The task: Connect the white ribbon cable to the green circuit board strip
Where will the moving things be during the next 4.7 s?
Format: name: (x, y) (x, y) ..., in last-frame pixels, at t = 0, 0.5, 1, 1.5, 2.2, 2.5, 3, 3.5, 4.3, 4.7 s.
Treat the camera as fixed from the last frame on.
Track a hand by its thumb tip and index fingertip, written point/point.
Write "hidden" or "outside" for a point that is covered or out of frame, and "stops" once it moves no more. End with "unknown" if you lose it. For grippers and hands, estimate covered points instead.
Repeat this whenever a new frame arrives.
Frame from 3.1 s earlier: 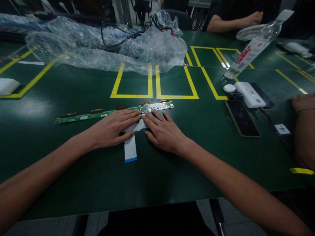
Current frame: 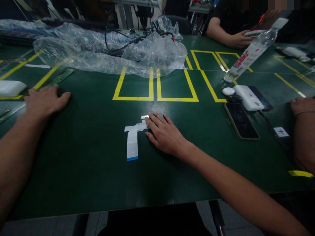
green circuit board strip: (31, 97) (26, 99) (39, 98) (124, 112) (119, 112) (119, 111) (37, 100) (31, 96) (31, 96) (37, 93)
white ribbon cable: (133, 135) (131, 135) (133, 135) (134, 135) (132, 136) (133, 135) (72, 99) (86, 103) (136, 133) (136, 133)

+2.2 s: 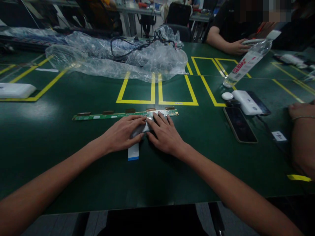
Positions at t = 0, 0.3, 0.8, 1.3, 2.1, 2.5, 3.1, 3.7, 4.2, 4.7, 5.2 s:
green circuit board strip: (125, 115) (124, 114) (48, 102) (44, 99) (44, 99) (47, 96) (50, 99) (113, 108) (120, 123) (120, 123) (116, 122)
white ribbon cable: (135, 137) (135, 136) (79, 101) (91, 105) (138, 134) (139, 135) (139, 135) (139, 135) (142, 141) (143, 140) (142, 137)
left hand: (144, 134)/(147, 121) (143, 132)/(147, 121) (83, 99)/(74, 96) (96, 103)/(91, 99) (130, 120)/(135, 109) (68, 97)/(55, 98) (77, 99)/(67, 101) (134, 122)/(133, 109) (145, 136)/(149, 121) (143, 136)/(147, 122) (140, 132)/(145, 120)

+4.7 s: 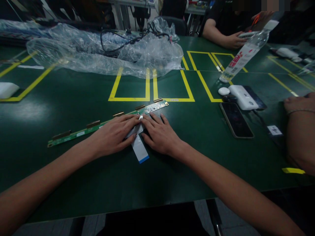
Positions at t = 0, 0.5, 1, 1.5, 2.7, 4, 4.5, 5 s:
green circuit board strip: (108, 123) (104, 121) (45, 105) (19, 96) (18, 94) (115, 113) (28, 107) (24, 94)
white ribbon cable: (137, 140) (136, 136) (83, 100) (67, 98) (138, 134) (133, 137) (69, 99) (79, 100)
left hand: (137, 135)/(141, 120) (134, 131)/(139, 118) (81, 100)/(77, 94) (69, 97)/(65, 95) (58, 94)/(46, 98) (133, 131)/(142, 118) (69, 90)/(61, 97) (88, 99)/(89, 100)
right hand: (142, 134)/(140, 119) (146, 129)/(143, 113) (147, 129)/(143, 115) (146, 129)/(144, 116) (144, 135)/(144, 117) (141, 136)/(139, 119) (144, 134)/(141, 119) (145, 133)/(143, 119)

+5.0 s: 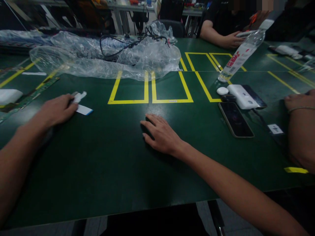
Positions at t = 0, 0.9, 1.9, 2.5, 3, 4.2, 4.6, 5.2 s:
green circuit board strip: (30, 98) (30, 98) (24, 99) (87, 111) (93, 112) (115, 118) (116, 118) (61, 113)
white ribbon cable: (79, 104) (134, 140) (133, 140) (133, 139) (133, 139) (131, 141) (131, 141) (100, 108)
left hand: (88, 103)/(89, 104) (132, 136)/(141, 122) (52, 99)/(43, 101) (119, 117)/(119, 105) (124, 120)/(124, 108) (137, 137)/(142, 120) (136, 134)/(141, 121) (100, 105)/(96, 101)

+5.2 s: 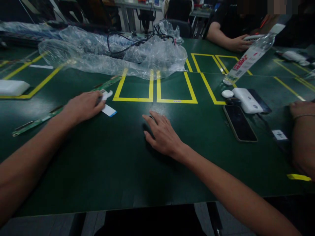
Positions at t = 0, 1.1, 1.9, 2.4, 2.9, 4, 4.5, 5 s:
green circuit board strip: (68, 106) hidden (44, 93) (44, 93) (36, 94) (40, 94) (63, 100) (129, 110)
white ribbon cable: (105, 104) hidden (136, 139) (136, 137) (135, 137) (136, 137) (136, 137) (134, 140)
right hand: (145, 132)/(143, 115) (146, 135)/(144, 122) (147, 132)/(146, 117) (146, 133)/(145, 118) stops

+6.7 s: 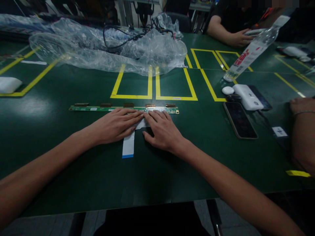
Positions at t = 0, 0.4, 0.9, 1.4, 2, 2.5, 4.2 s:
green circuit board strip: (124, 109) (124, 109) (121, 109) (45, 95) (45, 90) (45, 90) (49, 95)
white ribbon cable: (130, 136) (130, 136) (131, 135) (79, 94) (94, 99) (133, 136) (132, 133)
left hand: (135, 127)/(145, 116) (135, 128)/(145, 118) (135, 127)/(144, 115) (80, 93)/(78, 85) (93, 97)/(94, 87) (135, 131)/(145, 117) (84, 93)/(78, 93)

